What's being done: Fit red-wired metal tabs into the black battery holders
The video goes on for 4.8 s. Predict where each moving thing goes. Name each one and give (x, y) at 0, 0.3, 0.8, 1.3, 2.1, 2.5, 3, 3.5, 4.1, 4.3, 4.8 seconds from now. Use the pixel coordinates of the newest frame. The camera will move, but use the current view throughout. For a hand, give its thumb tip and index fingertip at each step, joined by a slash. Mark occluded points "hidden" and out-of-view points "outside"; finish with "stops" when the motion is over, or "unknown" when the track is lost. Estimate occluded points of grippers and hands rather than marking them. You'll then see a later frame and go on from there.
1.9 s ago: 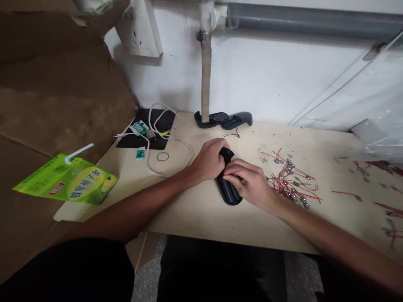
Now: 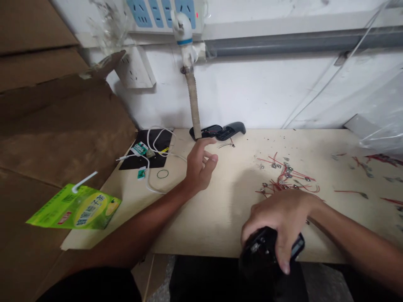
black battery holder: (269, 250) (280, 270) hidden hidden hidden hidden hidden hidden hidden hidden hidden
black battery holder: (232, 130) (232, 130) (232, 130) (227, 131) (250, 187) (269, 230) (260, 203) (246, 185) stops
red-wired metal tab: hidden hidden hidden hidden hidden (271, 156) (270, 148) (250, 160) (241, 171) stops
left hand: (215, 154)/(216, 143) (224, 161)/(225, 159) (217, 160)/(221, 161) (216, 163)/(220, 166) (219, 156)/(222, 153) (249, 202)/(262, 185) (239, 196)/(254, 193) (223, 176)/(234, 180) (223, 177)/(231, 180) (226, 181)/(230, 182) (232, 189)/(230, 183)
right hand: (290, 274)/(260, 263) outside/(266, 268) (267, 227)/(240, 218) (235, 130)/(227, 127) (247, 169)/(252, 173) (273, 158)/(286, 162) (274, 156)/(276, 157) (249, 167)/(241, 147) (240, 176)/(242, 172) (240, 176)/(241, 173) (239, 176)/(242, 176)

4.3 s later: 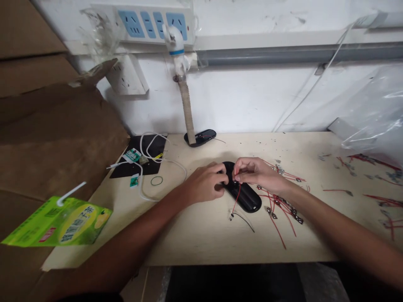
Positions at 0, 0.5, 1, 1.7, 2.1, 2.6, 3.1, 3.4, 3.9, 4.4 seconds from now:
black battery holder: (241, 188) (239, 189) (239, 189) (238, 191) (236, 190) (235, 192) (238, 191) (234, 185) (237, 189) (235, 176)
red-wired metal tab: (236, 176) (237, 176) (235, 178) (235, 185) (234, 187) (232, 188) (234, 188) (233, 178) (236, 178) (234, 171)
left hand: (222, 186)/(226, 186) (228, 194)/(225, 188) (229, 192)/(226, 188) (230, 198)/(224, 188) (232, 199)/(227, 191) (233, 200)/(226, 192) (233, 200)/(227, 191) (232, 195)/(224, 188) (235, 196)/(227, 188) (234, 184)/(222, 179)
right hand: (234, 181)/(236, 177) (234, 181)/(237, 180) (232, 183)/(235, 184) (232, 186)/(234, 188) (233, 186)/(235, 191) (232, 189)/(235, 197) (232, 187)/(236, 195) (231, 184)/(239, 177) (234, 187)/(237, 175) (232, 185)/(232, 176)

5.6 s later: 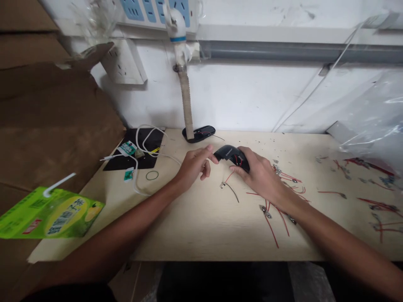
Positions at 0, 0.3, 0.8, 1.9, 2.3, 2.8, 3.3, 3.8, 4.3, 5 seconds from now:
black battery holder: (232, 157) (230, 157) (225, 167) (217, 176) (218, 174) (218, 173) (220, 177) (222, 176) (231, 178) (251, 288)
red-wired metal tab: hidden hidden hidden (254, 163) (254, 162) (245, 162) (236, 169) (238, 165) (249, 157) (243, 158)
left hand: (214, 145)/(216, 163) (216, 146)/(219, 156) (217, 152)/(219, 155) (217, 154)/(214, 160) (218, 154)/(213, 160) (218, 154)/(212, 158) (219, 158)/(215, 158) (217, 159)/(214, 158) (224, 169)/(225, 147) outside/(260, 300)
right hand: (231, 165)/(235, 151) (226, 172)/(228, 150) (228, 170)/(223, 155) (262, 158)/(257, 158) (259, 161)/(261, 164) (245, 162)/(242, 159) (234, 171)/(236, 171) (238, 165)/(240, 164) (247, 154)/(250, 155) (244, 158)/(245, 159)

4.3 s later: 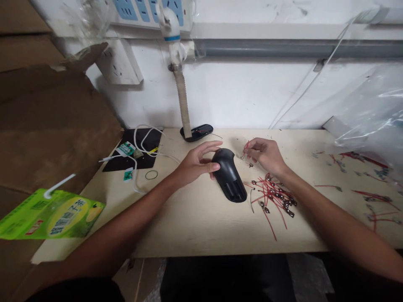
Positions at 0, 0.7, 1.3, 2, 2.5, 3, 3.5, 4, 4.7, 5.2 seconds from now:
black battery holder: (229, 175) (250, 280) (250, 279) hidden hidden hidden hidden hidden hidden hidden
black battery holder: (196, 133) (196, 133) (196, 133) (196, 133) (197, 131) (228, 162) (226, 183) stops
red-wired metal tab: (246, 154) (241, 156) (241, 156) (240, 157) (242, 162) (247, 146) (236, 159) (236, 161) (236, 163) (228, 173)
left hand: (222, 167)/(222, 145) (243, 296)/(259, 291) (254, 294)/(257, 296) (206, 158)/(214, 154) (190, 153)/(193, 135) (213, 163)/(213, 165) (221, 172)/(219, 175) (221, 175)/(221, 180) (226, 176)/(222, 182) (235, 196)/(227, 179)
right hand: (245, 152)/(247, 153) (241, 156)/(242, 157) (240, 156)/(242, 157) (241, 156)/(242, 158) (239, 161)/(240, 163) (245, 143)/(248, 147) (235, 160)/(239, 160) (232, 166)/(238, 166) (232, 164)/(238, 164) (226, 176)/(231, 176)

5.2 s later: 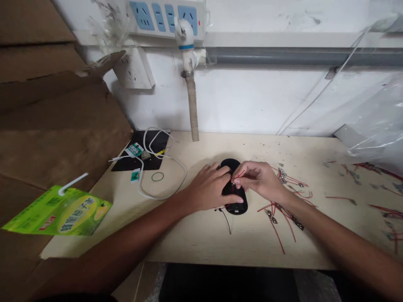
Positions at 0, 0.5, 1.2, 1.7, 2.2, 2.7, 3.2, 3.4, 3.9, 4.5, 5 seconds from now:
black battery holder: (234, 186) (234, 186) (230, 177) (229, 173) (234, 181) stops
red-wired metal tab: (235, 178) (232, 180) (227, 196) (233, 195) (239, 173) (236, 176) stops
left hand: (241, 202)/(233, 184) (242, 201)/(230, 181) (227, 195)/(228, 185) (229, 181)/(230, 176) (235, 187)/(232, 179) (233, 189)/(235, 179) (219, 176)/(224, 181) (216, 174)/(224, 177) (221, 178)/(228, 182) (226, 182)/(230, 187) (229, 184)/(232, 187)
right hand: (233, 182)/(239, 181) (230, 182)/(235, 183) (223, 199)/(232, 199) (226, 206)/(236, 205) (234, 176)/(239, 176) (235, 177)/(235, 180) (236, 175)/(236, 177) (235, 176)/(236, 179) (235, 175)/(236, 177) (235, 176)/(235, 180) (235, 176)/(238, 180)

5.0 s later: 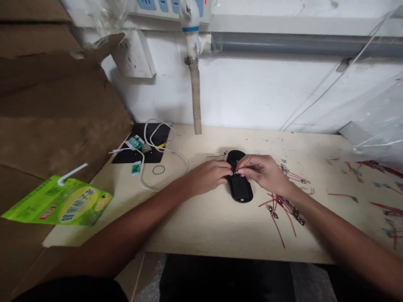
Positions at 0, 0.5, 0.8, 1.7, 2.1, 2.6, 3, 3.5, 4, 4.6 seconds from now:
left hand: (231, 179)/(233, 182) (232, 187)/(233, 182) stops
right hand: (237, 171)/(241, 174) (238, 172)/(239, 177) (237, 174)/(237, 179) (235, 175)/(238, 180) (236, 171)/(238, 176) (235, 171)/(238, 177) (235, 170)/(238, 176) (234, 172)/(239, 177) (245, 156)/(245, 165) (235, 174)/(242, 166)

